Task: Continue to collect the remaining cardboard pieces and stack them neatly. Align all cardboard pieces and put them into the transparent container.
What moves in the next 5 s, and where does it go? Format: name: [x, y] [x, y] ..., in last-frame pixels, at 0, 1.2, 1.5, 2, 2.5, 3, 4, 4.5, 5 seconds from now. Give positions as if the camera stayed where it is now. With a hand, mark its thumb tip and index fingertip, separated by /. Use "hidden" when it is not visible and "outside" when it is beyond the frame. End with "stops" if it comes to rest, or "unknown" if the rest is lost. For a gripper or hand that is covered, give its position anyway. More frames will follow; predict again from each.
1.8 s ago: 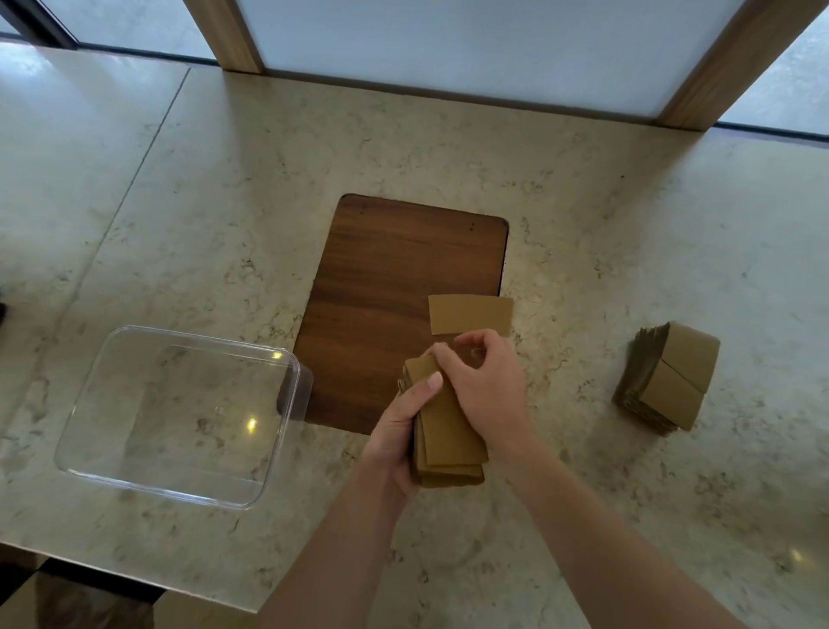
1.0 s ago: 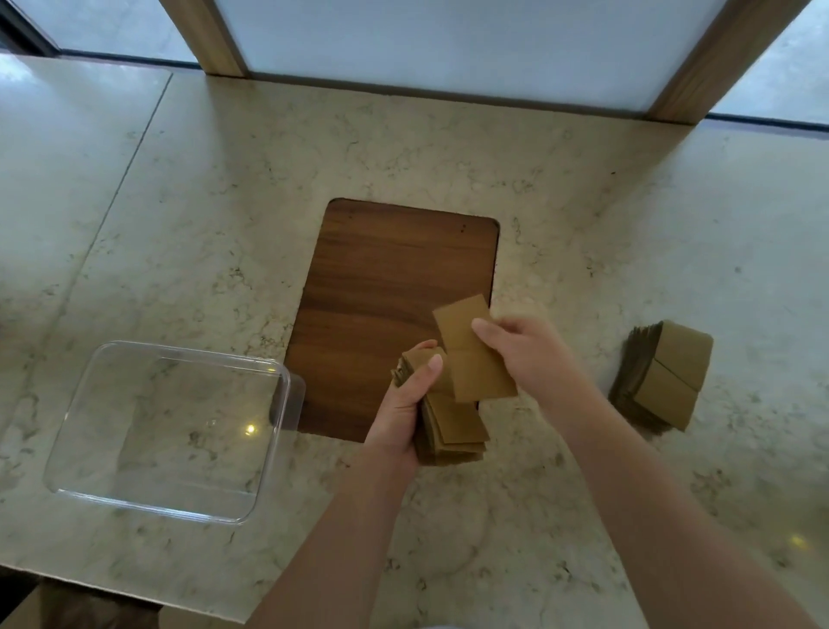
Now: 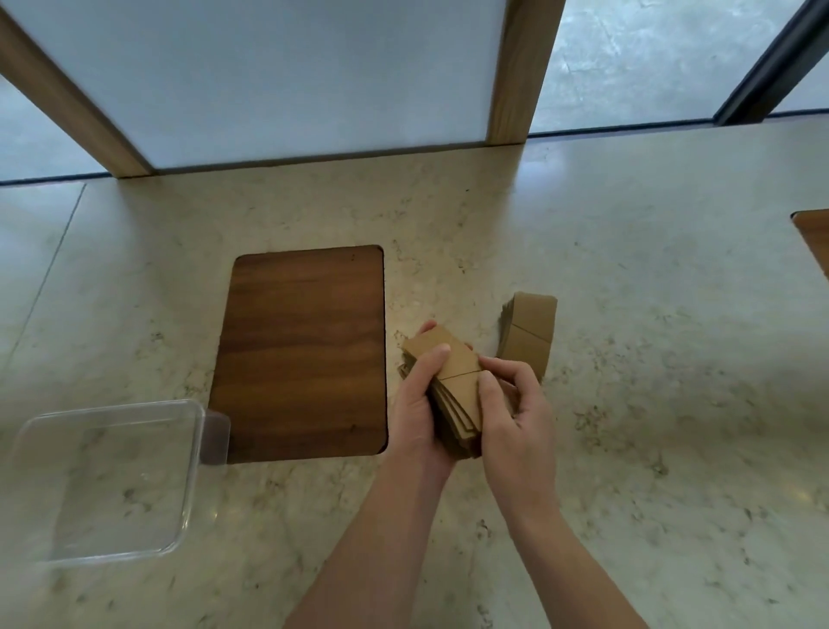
stack of brown cardboard sleeves: [449, 392] [536, 311] [532, 313] [522, 352] [475, 481] [471, 473] [471, 507] [463, 489] [463, 484]
stack of brown cardboard sleeves: [527, 335] [527, 335] [524, 366] hidden hidden hidden hidden hidden hidden
left hand: [455, 349]/[448, 324] [533, 289]/[530, 297] [536, 293]/[529, 304] [517, 326]/[514, 350] [476, 483]/[464, 486] [454, 476]/[410, 436] [480, 570]/[445, 468] [463, 541]/[408, 436] [464, 541]/[408, 439]
right hand: [487, 371]/[478, 362] [542, 306]/[536, 316] [535, 307]/[548, 318] [505, 347]/[502, 349] [460, 483]/[443, 448] [484, 479]/[523, 409] [491, 575]/[488, 445] [473, 525]/[498, 411] [469, 530]/[488, 427]

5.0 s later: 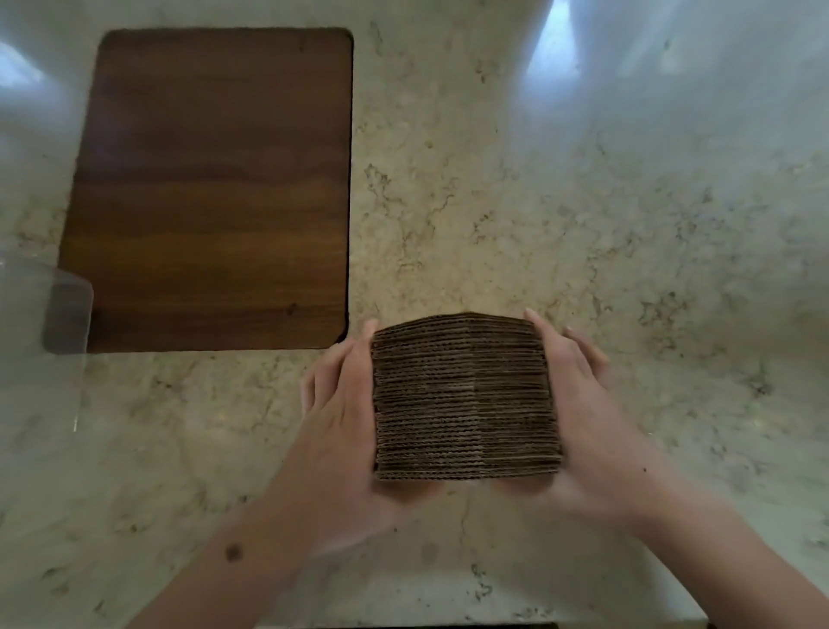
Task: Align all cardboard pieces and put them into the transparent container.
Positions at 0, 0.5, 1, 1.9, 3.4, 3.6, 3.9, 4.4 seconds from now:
stack of brown cardboard sleeves: [465, 397] [464, 409] [463, 414] [465, 415] hidden hidden hidden outside
right hand: [475, 468]/[513, 311] [477, 488]/[512, 311] [480, 453]/[506, 325] [486, 484]/[512, 324] unknown

